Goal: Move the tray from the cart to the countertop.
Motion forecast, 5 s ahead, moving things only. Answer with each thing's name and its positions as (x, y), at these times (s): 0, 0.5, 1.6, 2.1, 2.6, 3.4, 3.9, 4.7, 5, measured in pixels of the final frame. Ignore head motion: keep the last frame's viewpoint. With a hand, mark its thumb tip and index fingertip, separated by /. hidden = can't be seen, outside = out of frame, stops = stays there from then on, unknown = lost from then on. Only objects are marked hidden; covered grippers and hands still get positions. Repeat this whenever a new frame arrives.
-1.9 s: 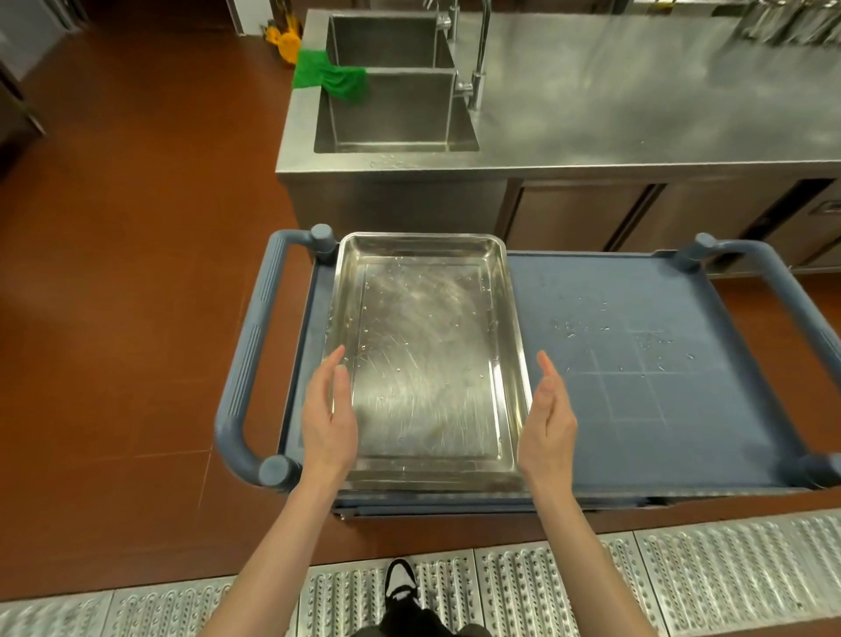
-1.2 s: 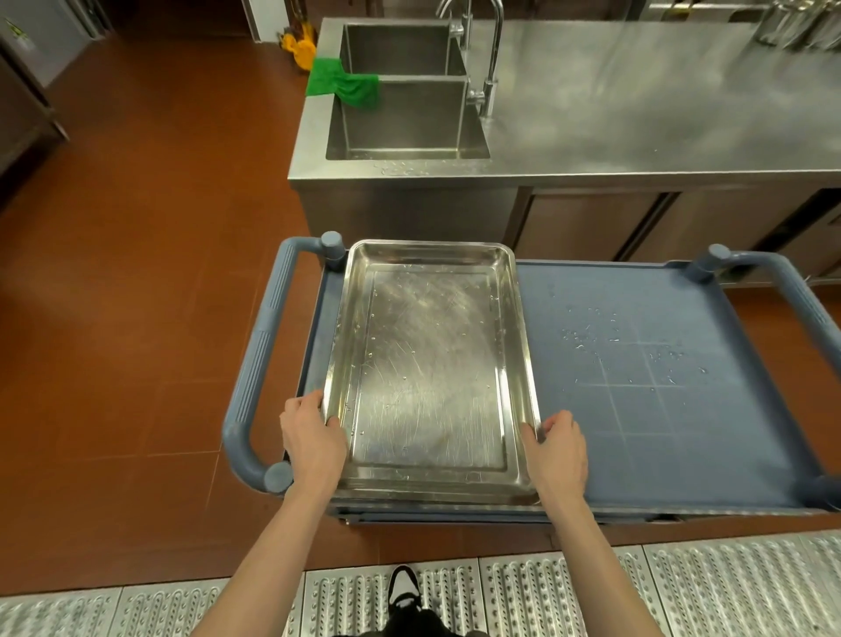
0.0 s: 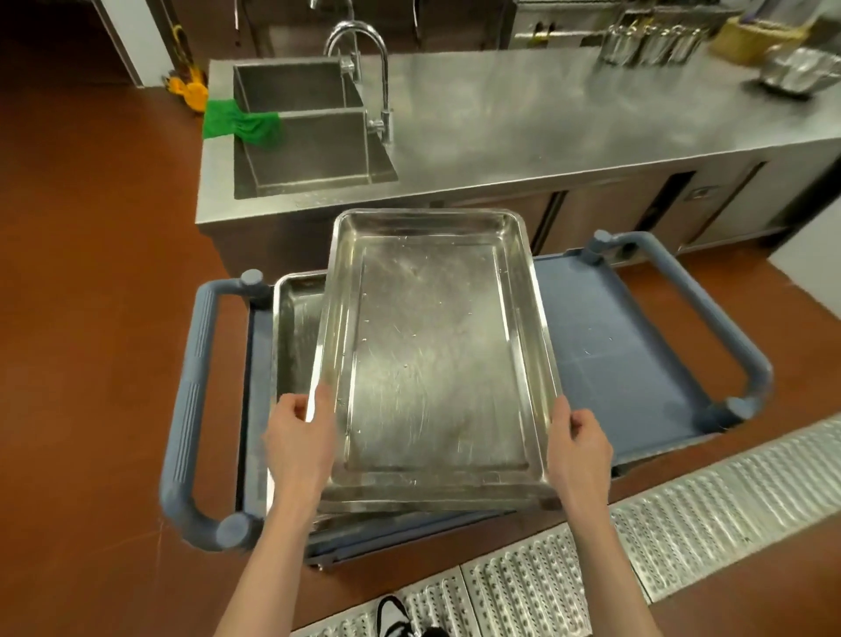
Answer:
stainless steel tray: (434, 348) (577, 370) outside outside hidden hidden hidden hidden hidden
left hand: (321, 381)/(324, 407) (439, 375)/(443, 393) outside outside outside outside unknown
right hand: (561, 400)/(556, 437) (716, 465)/(708, 516) outside outside unknown

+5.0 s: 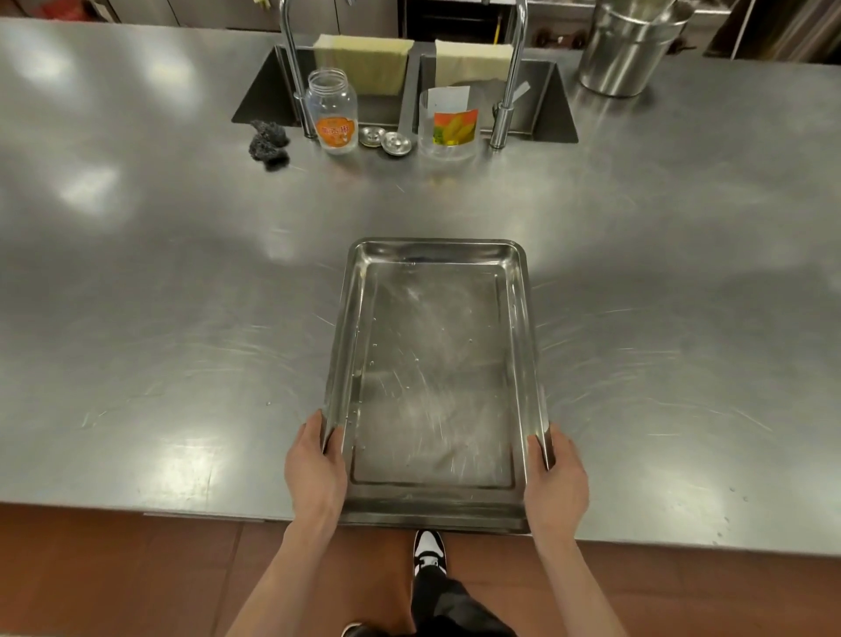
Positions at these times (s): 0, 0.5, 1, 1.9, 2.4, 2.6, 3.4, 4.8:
stainless steel tray: (436, 374) (434, 380) (433, 378) (429, 394) (429, 394) (429, 394) hidden hidden
left hand: (333, 427)/(333, 417) (331, 432)/(319, 415) (336, 435)/(328, 416) (249, 396)/(250, 364) outside outside unknown
right hand: (536, 440)/(545, 430) (525, 448)/(532, 434) (526, 447)/(532, 434) (501, 386)/(496, 357) (199, 404)/(169, 340) outside unknown

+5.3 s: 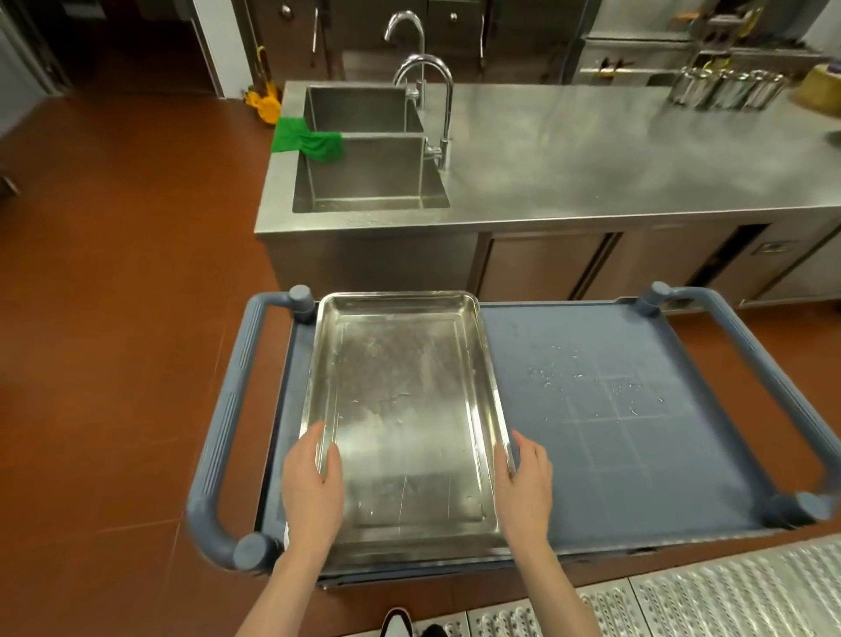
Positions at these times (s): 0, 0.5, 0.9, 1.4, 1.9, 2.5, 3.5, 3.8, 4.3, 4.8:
stainless steel tray: (403, 418) (403, 416) (402, 418) (429, 399) (559, 400) (819, 585) outside hidden hidden hidden
left hand: (333, 448)/(324, 423) (308, 477)/(299, 453) (302, 470)/(288, 447) (319, 420)/(322, 429) (450, 420)/(463, 420) (699, 552)/(714, 540) outside outside unknown
right hand: (500, 448)/(511, 435) (501, 463)/(509, 469) (507, 462)/(514, 471) (538, 455)/(542, 499) (720, 515)/(720, 571) outside unknown

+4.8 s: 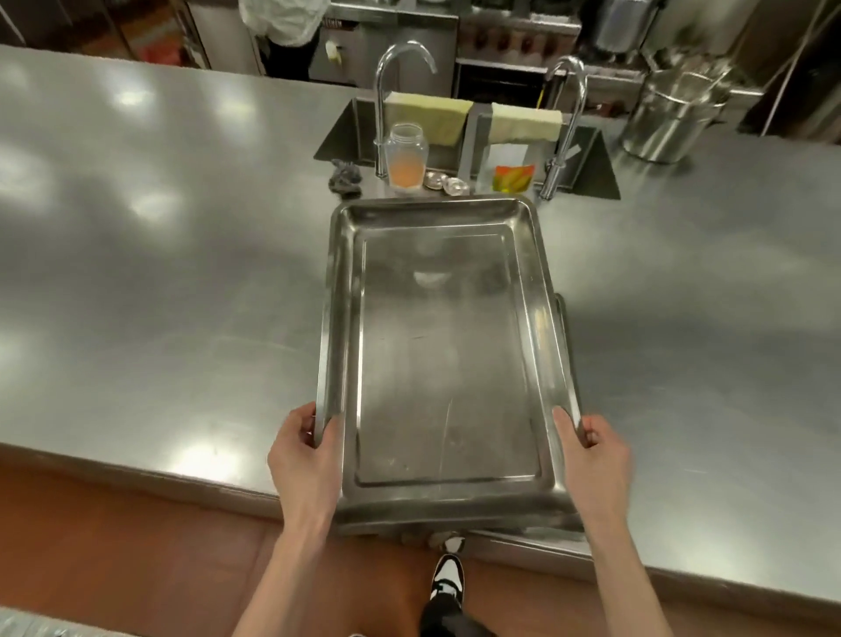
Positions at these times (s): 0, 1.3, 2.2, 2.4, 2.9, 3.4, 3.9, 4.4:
stainless steel tray: (444, 353) (496, 395) (491, 397) (492, 398) (494, 399) (494, 399) (494, 399) hidden
left hand: (336, 419)/(333, 409) (408, 426)/(401, 413) (405, 428)/(399, 412) (410, 426)/(407, 417) (375, 390)/(371, 371) (108, 453)/(126, 404) outside unknown
right hand: (558, 411)/(580, 453) (588, 457)/(589, 461) (578, 465)/(588, 462) (577, 461)/(587, 461) (605, 418)/(591, 389) (428, 340)/(398, 307) (129, 379)/(71, 349) outside

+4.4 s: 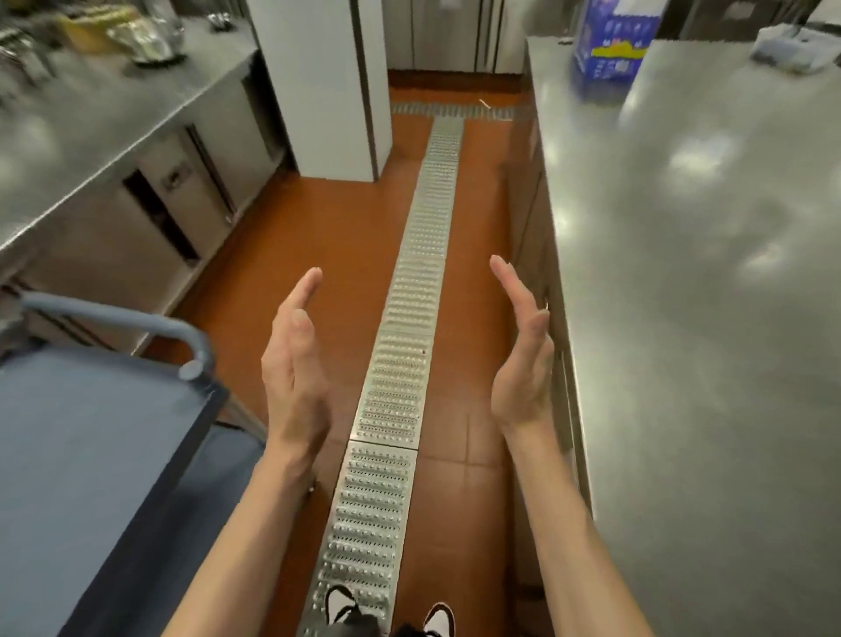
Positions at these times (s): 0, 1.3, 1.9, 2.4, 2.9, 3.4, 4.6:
stainless steel tray: hidden outside outside outside outside outside (289, 395)
left hand: (295, 309)/(312, 270) outside outside outside outside outside (142, 440)/(162, 449)
right hand: (542, 302)/(492, 259) outside outside outside outside outside (425, 423)/(423, 433)

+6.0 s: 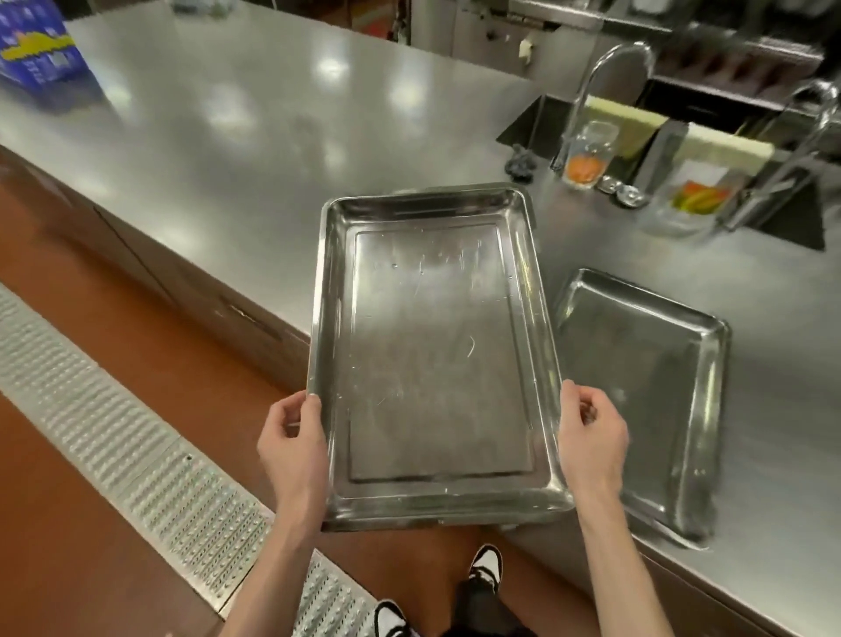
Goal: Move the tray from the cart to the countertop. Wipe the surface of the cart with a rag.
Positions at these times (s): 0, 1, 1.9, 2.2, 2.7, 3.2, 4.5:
stainless steel tray: (435, 349) (634, 357) (628, 385) (625, 388) (624, 391) (647, 384) (647, 384)
left hand: (310, 396)/(315, 391) (535, 362)/(533, 348) (538, 378)/(535, 365) (536, 383)/(530, 368) (534, 388)/(528, 370) (553, 360)/(541, 355) outside
right hand: (571, 382)/(558, 396) (731, 449)/(746, 447) (713, 471)/(727, 466) (711, 472)/(723, 469) (706, 476)/(717, 472) (743, 455)/(739, 457) unknown

